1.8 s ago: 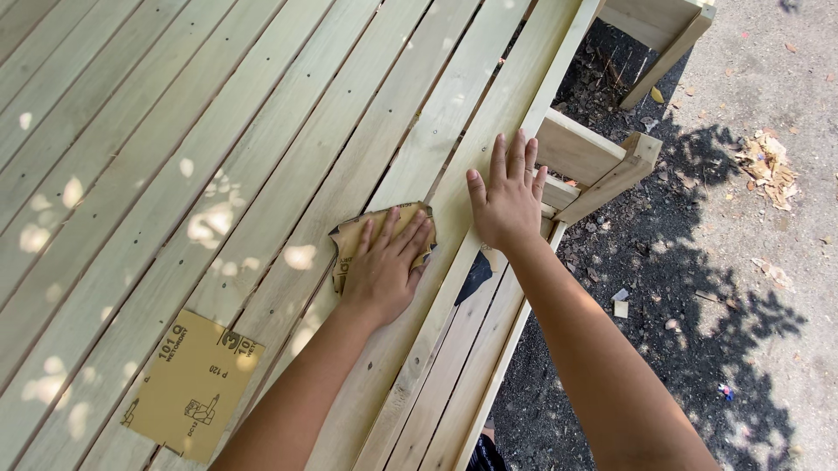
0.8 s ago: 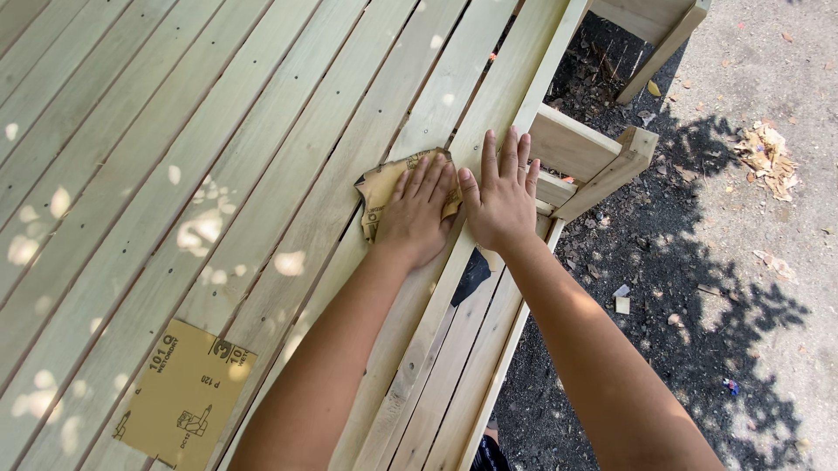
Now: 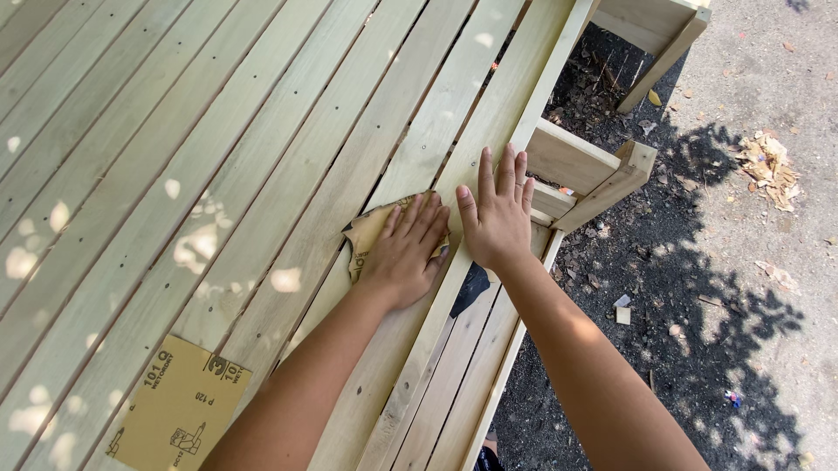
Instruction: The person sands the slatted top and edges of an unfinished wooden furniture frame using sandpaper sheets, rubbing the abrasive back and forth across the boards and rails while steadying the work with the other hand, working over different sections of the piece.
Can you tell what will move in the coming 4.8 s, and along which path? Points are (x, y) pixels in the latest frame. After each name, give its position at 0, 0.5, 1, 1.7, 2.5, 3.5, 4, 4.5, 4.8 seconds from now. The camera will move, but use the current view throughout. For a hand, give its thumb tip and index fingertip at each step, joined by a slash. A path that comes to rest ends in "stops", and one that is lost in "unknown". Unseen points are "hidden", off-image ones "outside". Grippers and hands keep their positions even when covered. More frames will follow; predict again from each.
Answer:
worn, crumpled tan sandpaper sheet: (395, 235) (395, 252) (390, 264) (430, 219) (427, 250) (446, 196) (445, 193) (414, 252) (448, 193)
left hand: (447, 248)/(445, 204) (441, 261)/(450, 221) (435, 274)/(439, 227) (474, 215)/(474, 178) (467, 240)/(470, 206) (493, 180)/(490, 153) (487, 178)/(481, 157) (454, 246)/(455, 215) (496, 178)/(492, 153)
right hand: (461, 188)/(491, 148) (460, 188)/(489, 149) (461, 189)/(488, 151) (474, 182)/(499, 143) (536, 188)/(556, 151) (501, 206)/(527, 161) (514, 195)/(537, 150) (509, 192)/(531, 147) (498, 204)/(519, 162)

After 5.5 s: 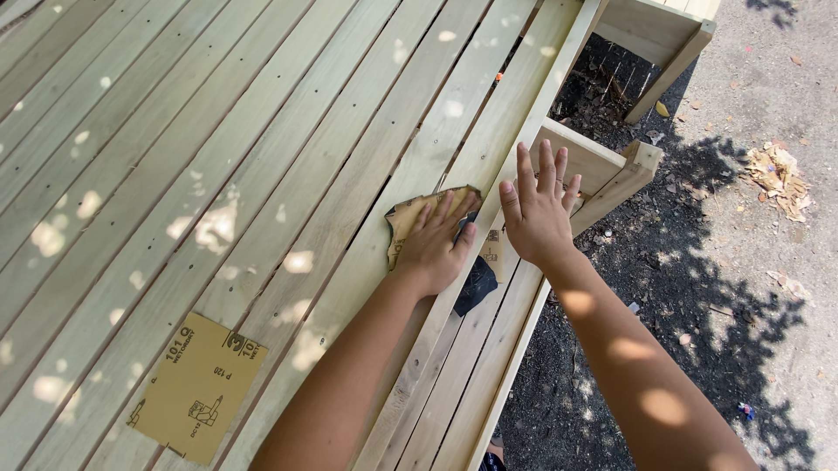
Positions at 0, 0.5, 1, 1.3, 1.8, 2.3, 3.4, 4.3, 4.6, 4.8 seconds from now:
worn, crumpled tan sandpaper sheet: (431, 225) (459, 178) (435, 223) (378, 320) (430, 235) (421, 252) (377, 327) (428, 228) (400, 279) (375, 322)
left hand: (475, 222)/(476, 188) (512, 169)/(500, 139) (486, 218)/(481, 182) (427, 333)/(434, 288) (483, 232)/(476, 196) (472, 243)/(469, 209) (422, 332)/(427, 288) (480, 219)/(474, 186) (451, 280)/(452, 236) (421, 330)/(428, 287)
right hand: (503, 183)/(523, 145) (510, 175)/(530, 137) (481, 198)/(500, 159) (491, 221)/(513, 183) (493, 227)/(516, 189) (505, 215)/(527, 178) (513, 228)/(534, 191) (533, 220)/(551, 185) (519, 228)/(540, 193) (500, 223)/(521, 186)

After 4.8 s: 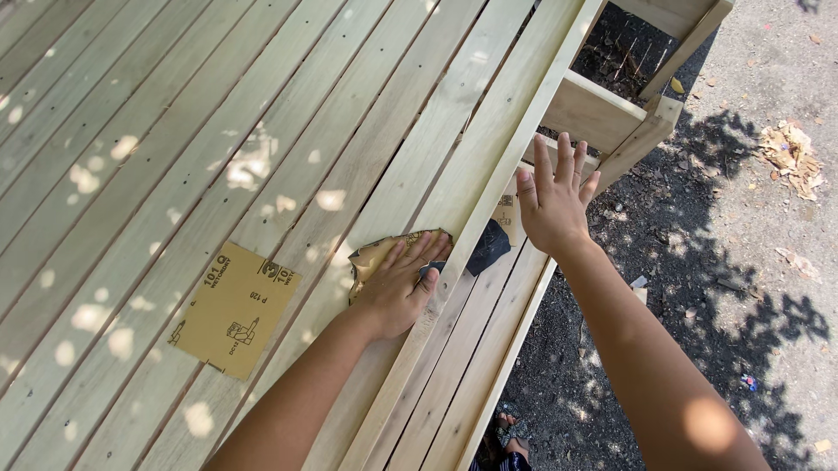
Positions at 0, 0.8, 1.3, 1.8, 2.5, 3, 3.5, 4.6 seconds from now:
worn, crumpled tan sandpaper sheet: (397, 266) (434, 224) (422, 256) (450, 200) (411, 207) (418, 179) stops
left hand: (442, 272)/(448, 236) (475, 214)/(477, 186) (452, 251)/(461, 222) (500, 185)/(496, 154) (454, 221)/(453, 177) (459, 188)/(460, 155) (467, 177)/(468, 149) (467, 180)/(467, 150)
right hand: (520, 173)/(541, 140) (526, 168)/(544, 138) (539, 161)/(556, 132) (543, 168)/(561, 138) (490, 133)/(518, 107) stops

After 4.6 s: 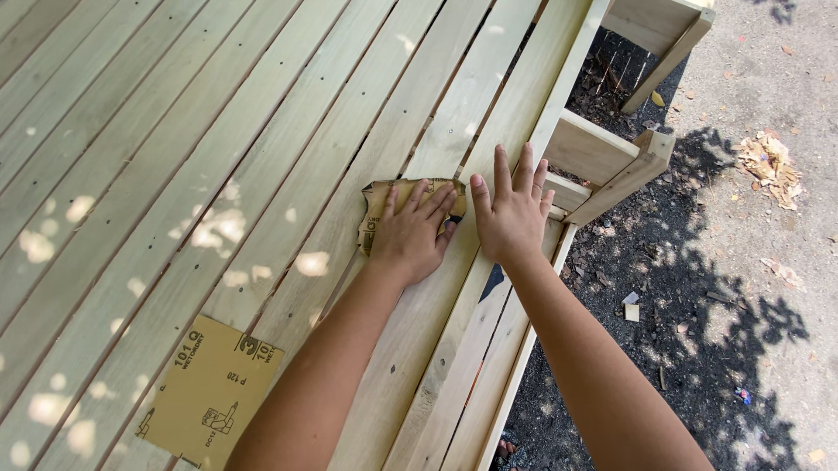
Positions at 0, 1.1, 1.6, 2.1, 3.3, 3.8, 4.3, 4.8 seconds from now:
worn, crumpled tan sandpaper sheet: (410, 216) (396, 224) (413, 195) (423, 184) (411, 208) (417, 196) (425, 180) (413, 193)
left hand: (458, 221)/(457, 188) (445, 234)/(442, 189) (461, 203)/(457, 168) (470, 189)/(465, 157) (443, 218)/(453, 183) (447, 194)/(453, 173) (449, 180)/(452, 162) (453, 220)/(453, 175)

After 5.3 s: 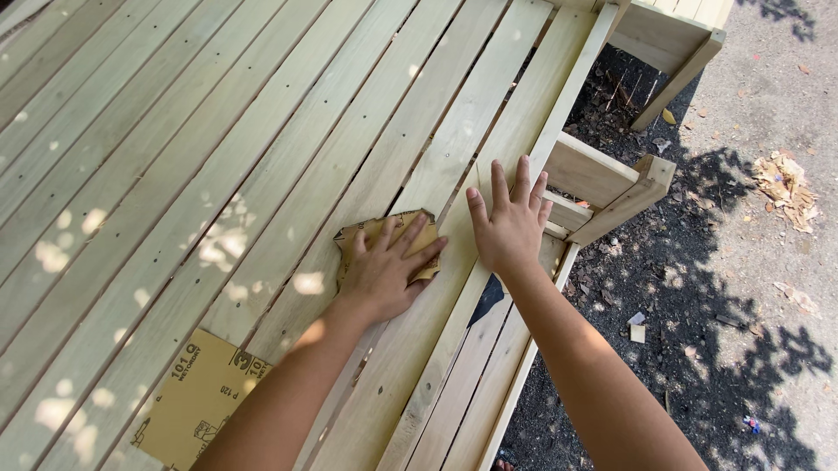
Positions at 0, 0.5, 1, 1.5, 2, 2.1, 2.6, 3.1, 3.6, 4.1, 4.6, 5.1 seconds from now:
worn, crumpled tan sandpaper sheet: (386, 251) (399, 259) (426, 216) (415, 234) (414, 283) (433, 238) (414, 293) (425, 314) (422, 318) (430, 307) (427, 311) (424, 318)
left hand: (426, 283)/(438, 244) (446, 274)/(444, 227) (475, 223)/(471, 182) (465, 244)/(463, 203) (458, 296)/(466, 255) (475, 258)/(483, 219) (461, 302)/(462, 258) (459, 309)/(463, 267) (452, 299)/(467, 268) (433, 290)/(464, 271) (443, 305)/(456, 275) (480, 323)/(469, 271)
right hand: (470, 192)/(496, 162) (474, 189)/(500, 159) (486, 179)/(512, 151) (470, 209)/(501, 177) (467, 214)/(496, 182) (471, 213)/(497, 181) (468, 211)/(496, 181) (490, 206)/(509, 173) (541, 229)/(558, 193) (532, 239)/(548, 204) (545, 241)/(560, 208) (555, 244)/(568, 211)

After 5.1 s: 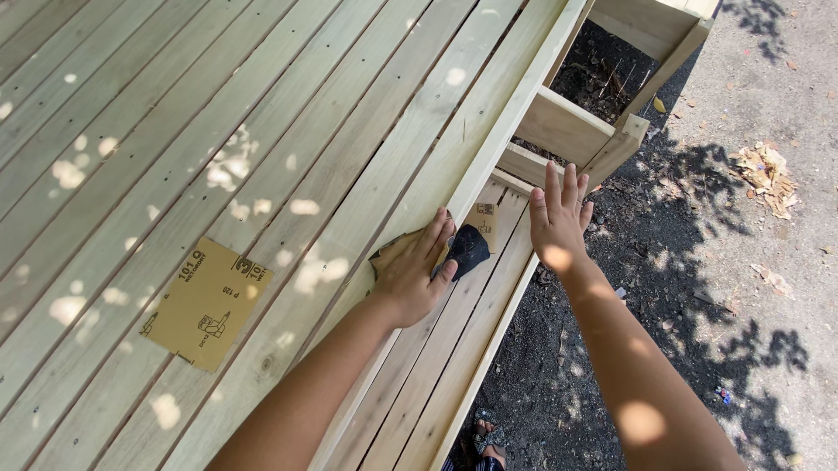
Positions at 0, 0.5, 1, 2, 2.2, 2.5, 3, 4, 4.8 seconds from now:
worn, crumpled tan sandpaper sheet: (411, 251) (432, 227) (461, 182) (407, 251) (424, 221) (417, 205) (439, 169) (361, 232) (333, 212)
left hand: (462, 255)/(455, 211) (479, 226)/(469, 184) (505, 189)/(495, 145) (457, 260)/(448, 214) (467, 216)/(461, 177) (454, 205)/(453, 170) (475, 180)/(484, 148) (406, 238)/(393, 195) (376, 200)/(343, 166)
right hand: (535, 190)/(549, 164) (504, 192)/(520, 164) (523, 193)/(539, 167) (536, 199)/(552, 172) (528, 196)/(544, 170) (502, 189)/(517, 162) (470, 164)/(481, 137) (442, 176)/(470, 141) (408, 192)/(403, 155)

